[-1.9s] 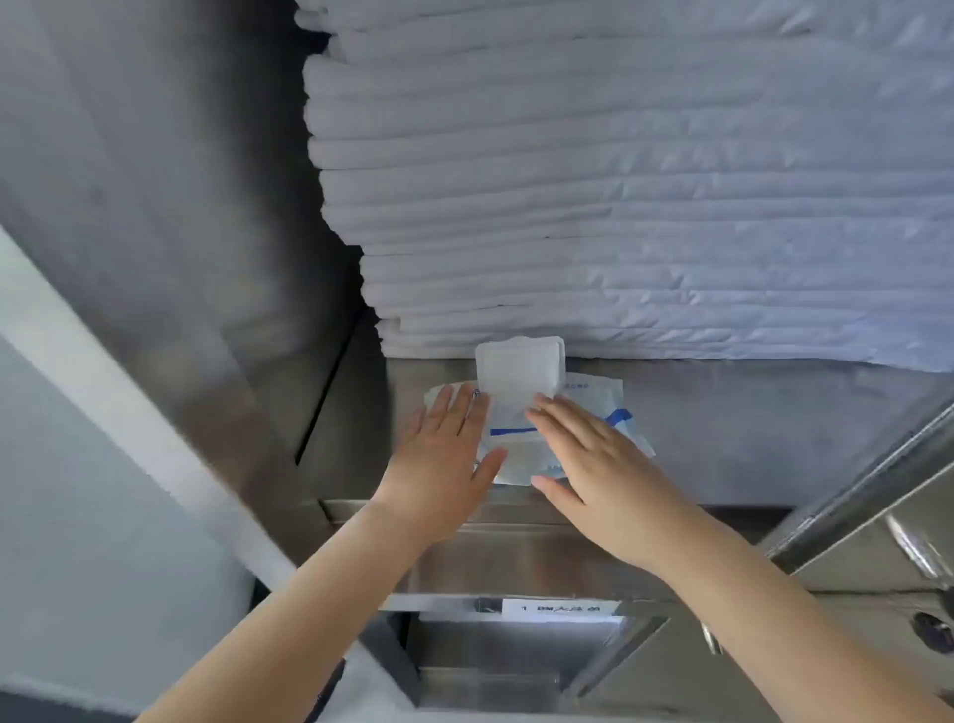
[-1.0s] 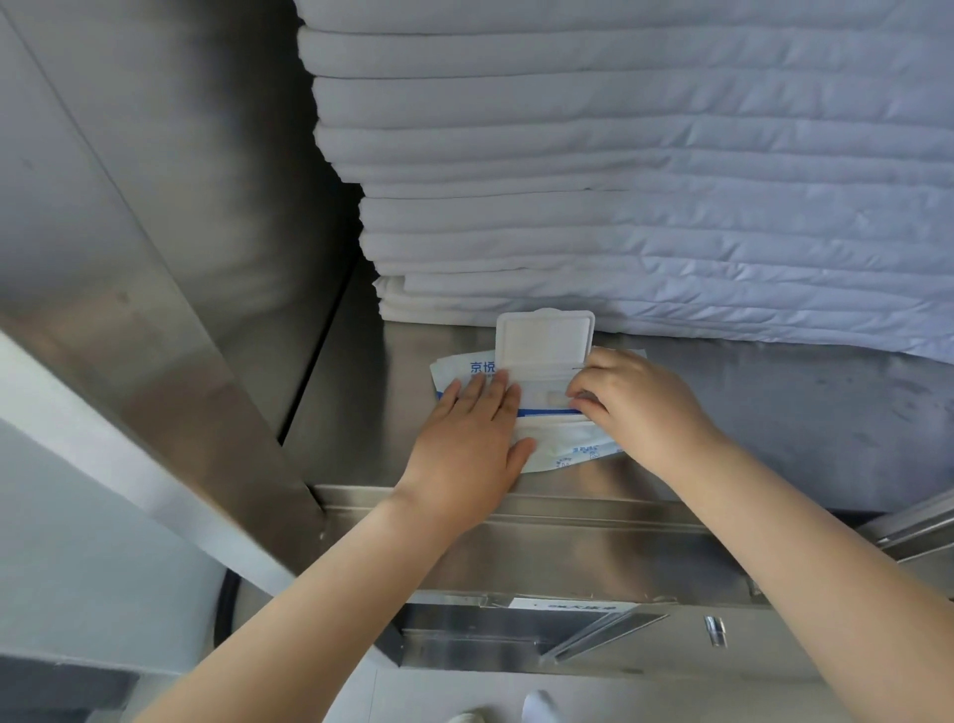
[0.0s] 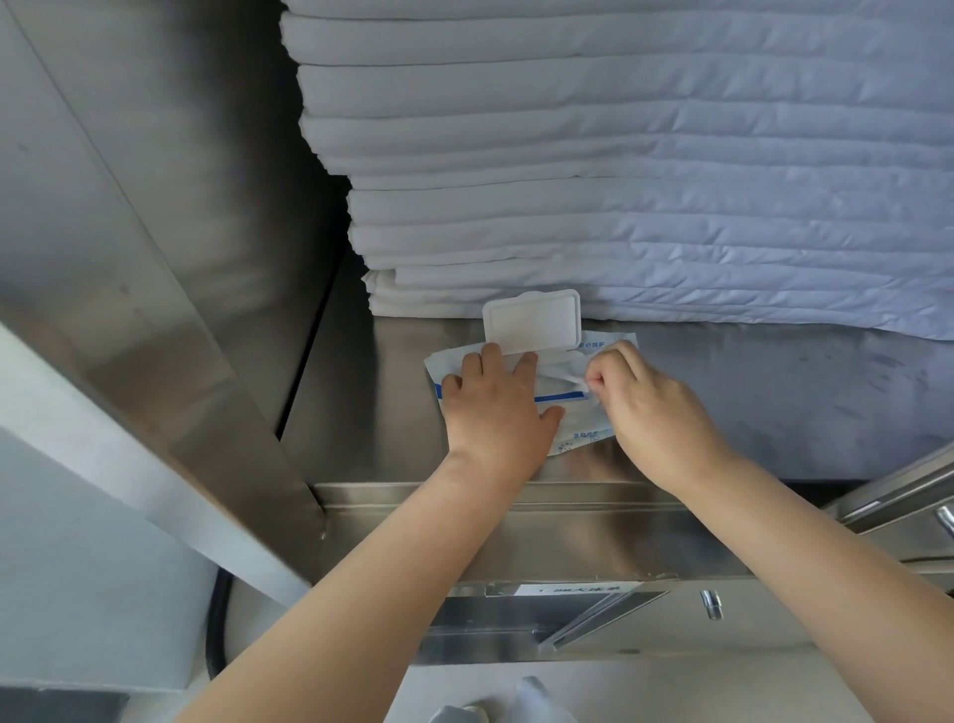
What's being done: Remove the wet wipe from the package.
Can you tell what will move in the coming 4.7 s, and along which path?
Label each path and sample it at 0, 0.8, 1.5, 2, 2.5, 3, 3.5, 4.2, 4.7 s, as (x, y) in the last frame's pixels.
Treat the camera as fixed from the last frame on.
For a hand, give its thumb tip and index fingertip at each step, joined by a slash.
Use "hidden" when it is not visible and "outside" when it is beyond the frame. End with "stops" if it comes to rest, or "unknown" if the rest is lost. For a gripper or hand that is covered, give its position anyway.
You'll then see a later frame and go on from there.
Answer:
white wet wipe: (569, 373) (565, 378) (579, 378) (599, 352) (604, 344) (599, 341) (596, 336) (542, 362) (527, 382)
left hand: (554, 392)/(521, 343) (552, 391)/(519, 344) (556, 395)/(523, 348) (556, 397)/(523, 349) (559, 395)/(524, 351) (576, 386)/(570, 376) (527, 409)/(526, 408) (528, 398)/(521, 388) (506, 407)/(494, 391)
right hand: (626, 403)/(605, 394) (599, 374)/(610, 382) (624, 361)/(632, 371) (657, 312)/(661, 323) (658, 291)/(661, 289) (617, 360)/(609, 345) (611, 364)/(603, 373) (575, 374)/(571, 377) (550, 383)/(544, 352)

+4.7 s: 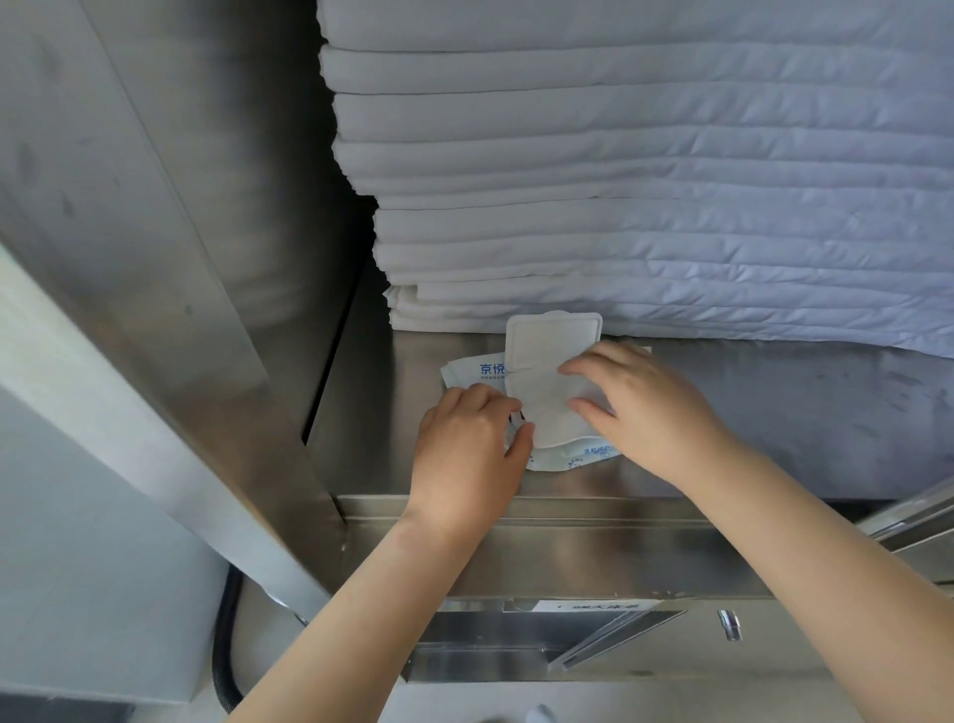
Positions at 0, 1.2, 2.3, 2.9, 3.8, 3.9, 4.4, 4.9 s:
white wet wipe: (546, 397) (548, 410) (597, 364) (589, 339) (607, 397) (611, 396) (612, 418) (602, 422)
left hand: (525, 421)/(513, 405) (520, 419)/(523, 397) (536, 375)/(542, 373) (566, 378)/(547, 378) (580, 421)/(599, 409) (576, 429)/(594, 423) (594, 447)/(603, 418) (578, 430)/(576, 431)
right hand: (569, 398)/(562, 368) (568, 411)/(570, 419) (630, 318)/(636, 324) (602, 283)/(597, 288) (653, 389)/(649, 390) (655, 395)/(654, 404) (659, 400)/(663, 413) (659, 392)/(660, 401)

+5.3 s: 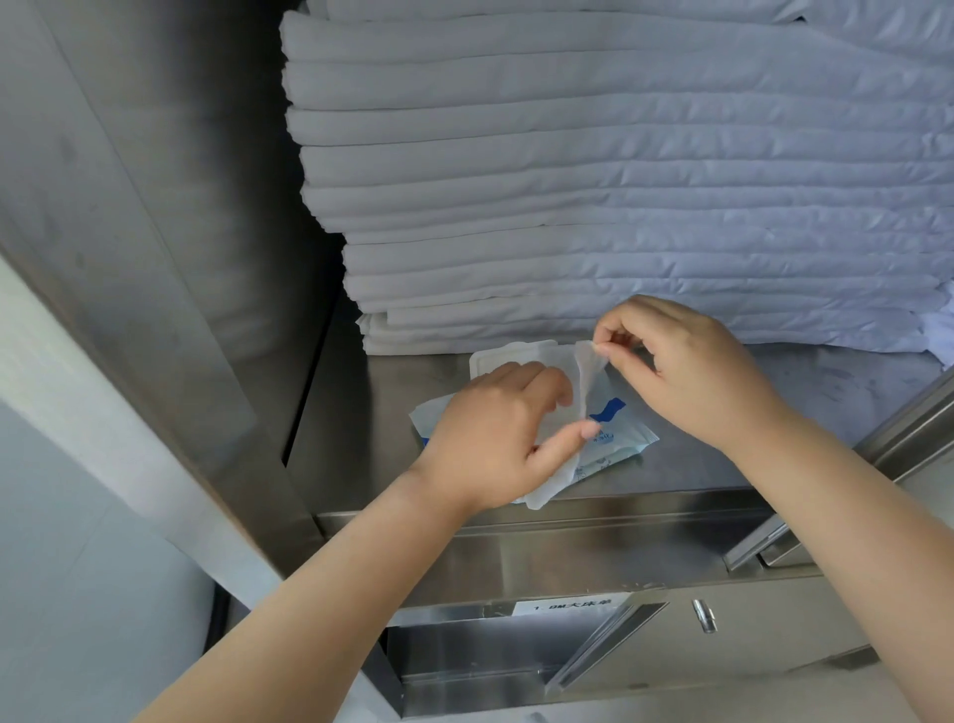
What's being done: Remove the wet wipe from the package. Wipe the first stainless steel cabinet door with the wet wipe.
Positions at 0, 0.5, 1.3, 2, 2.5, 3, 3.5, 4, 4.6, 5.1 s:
white wet wipe: (572, 402) (562, 338) (552, 356) (540, 320) (498, 374) (497, 377) (556, 303) (582, 350) (800, 446) outside
left hand: (593, 420)/(561, 406) (521, 364)/(524, 324) (518, 350)/(514, 361) (417, 484)/(457, 458) (484, 452)/(495, 415) (506, 444)/(501, 416) (509, 429)/(495, 421) (544, 343)/(542, 268) (785, 389)/(762, 342) outside
right hand: (600, 347)/(604, 349) (593, 298)/(594, 297) (568, 298)/(567, 299) (578, 247)/(584, 253) (526, 390)/(523, 368) (514, 391)/(518, 390) (597, 269)/(592, 269) (614, 308)/(613, 310) (848, 349)/(829, 362) outside

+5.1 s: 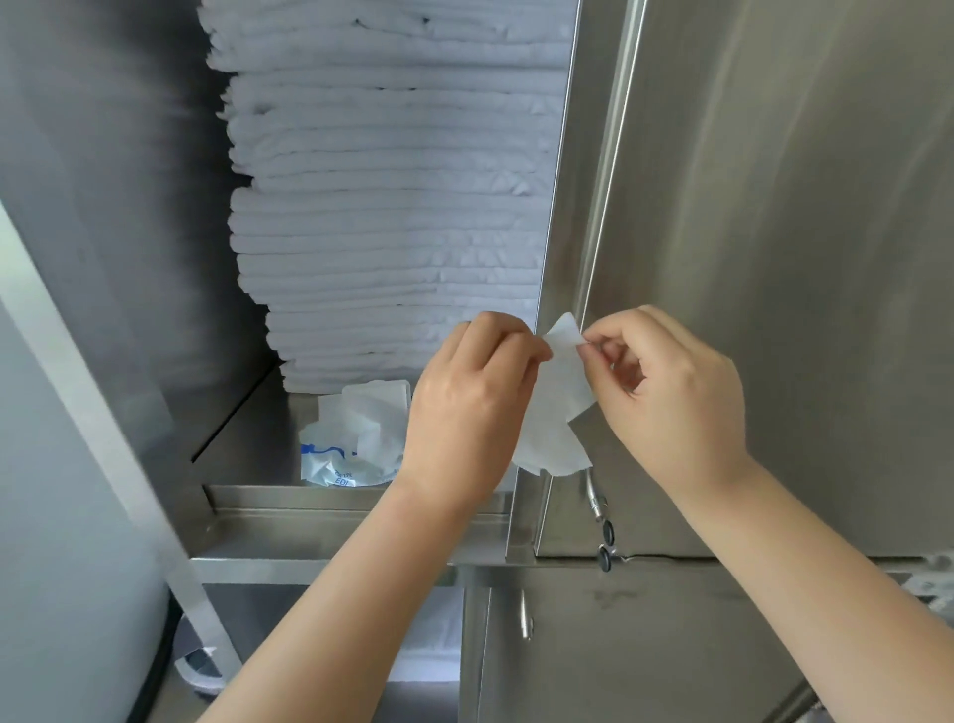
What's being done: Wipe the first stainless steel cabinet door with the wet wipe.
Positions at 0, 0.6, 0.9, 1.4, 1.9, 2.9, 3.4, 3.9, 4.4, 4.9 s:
white wet wipe: (552, 400) (594, 293) (590, 308) (582, 264) (600, 123) outside outside outside outside outside
left hand: (511, 353)/(526, 352) (579, 346)/(570, 276) (593, 352)/(585, 276) (606, 319)/(577, 259) (623, 218)/(603, 127) outside outside outside outside outside
right hand: (592, 337)/(592, 348) (621, 265)/(616, 272) (635, 317)/(601, 286) (635, 281)/(593, 226) (655, 91)/(613, 99) outside outside outside (699, 21)/outside (700, 168)/(643, 155)

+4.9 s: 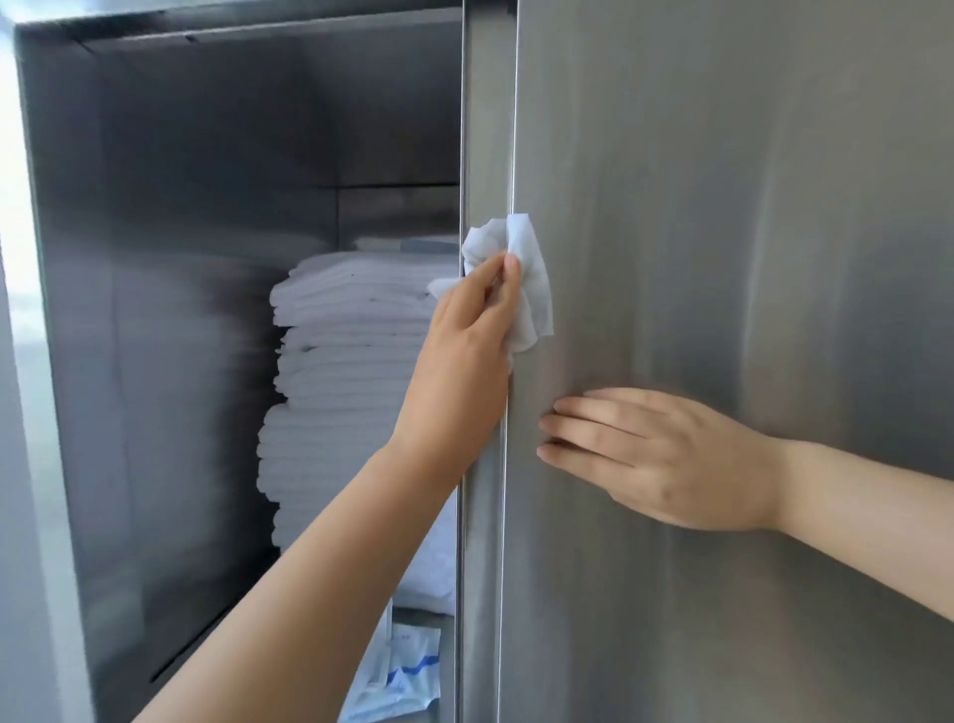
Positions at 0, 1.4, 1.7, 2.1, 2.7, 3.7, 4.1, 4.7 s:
white wet wipe: (507, 277) outside (509, 544) (514, 332) (523, 18) (509, 550) outside outside
left hand: (488, 325)/(506, 257) outside (497, 594)/(508, 531) (499, 379)/(510, 319) (489, 62)/outside (494, 624)/(517, 549) outside outside
right hand: (596, 449)/(546, 432) (593, 551)/(545, 541) (596, 544)/(547, 519) (596, 450)/(562, 402) (595, 385)/(563, 334) (622, 564)/(574, 542) (596, 615)/(551, 602) (593, 626)/(551, 602)

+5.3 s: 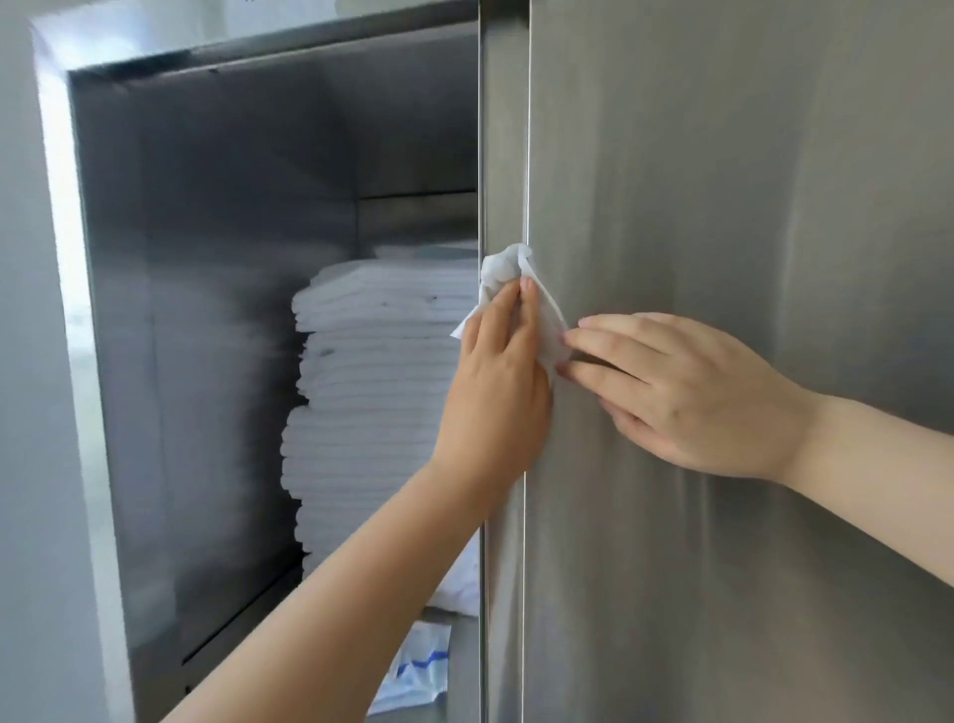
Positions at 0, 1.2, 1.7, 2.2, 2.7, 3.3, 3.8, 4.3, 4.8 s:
white wet wipe: (514, 301) (511, 366) outside outside (512, 621) (485, 505) (475, 343) (476, 135) (490, 64)
left hand: (519, 353)/(516, 283) (503, 418)/(514, 342) outside outside (498, 680)/(522, 593) (461, 533)/(480, 488) (476, 411)/(480, 341) (469, 197)/(475, 118) (452, 99)/(478, 4)
right hand: (604, 387)/(573, 360) (621, 525)/(579, 502) (601, 585)/(555, 565) (599, 588)/(554, 565) (566, 671)/(526, 618) (473, 581)/(475, 496) (473, 399)/(448, 327) (490, 176)/(422, 120) (501, 59)/(461, 55)

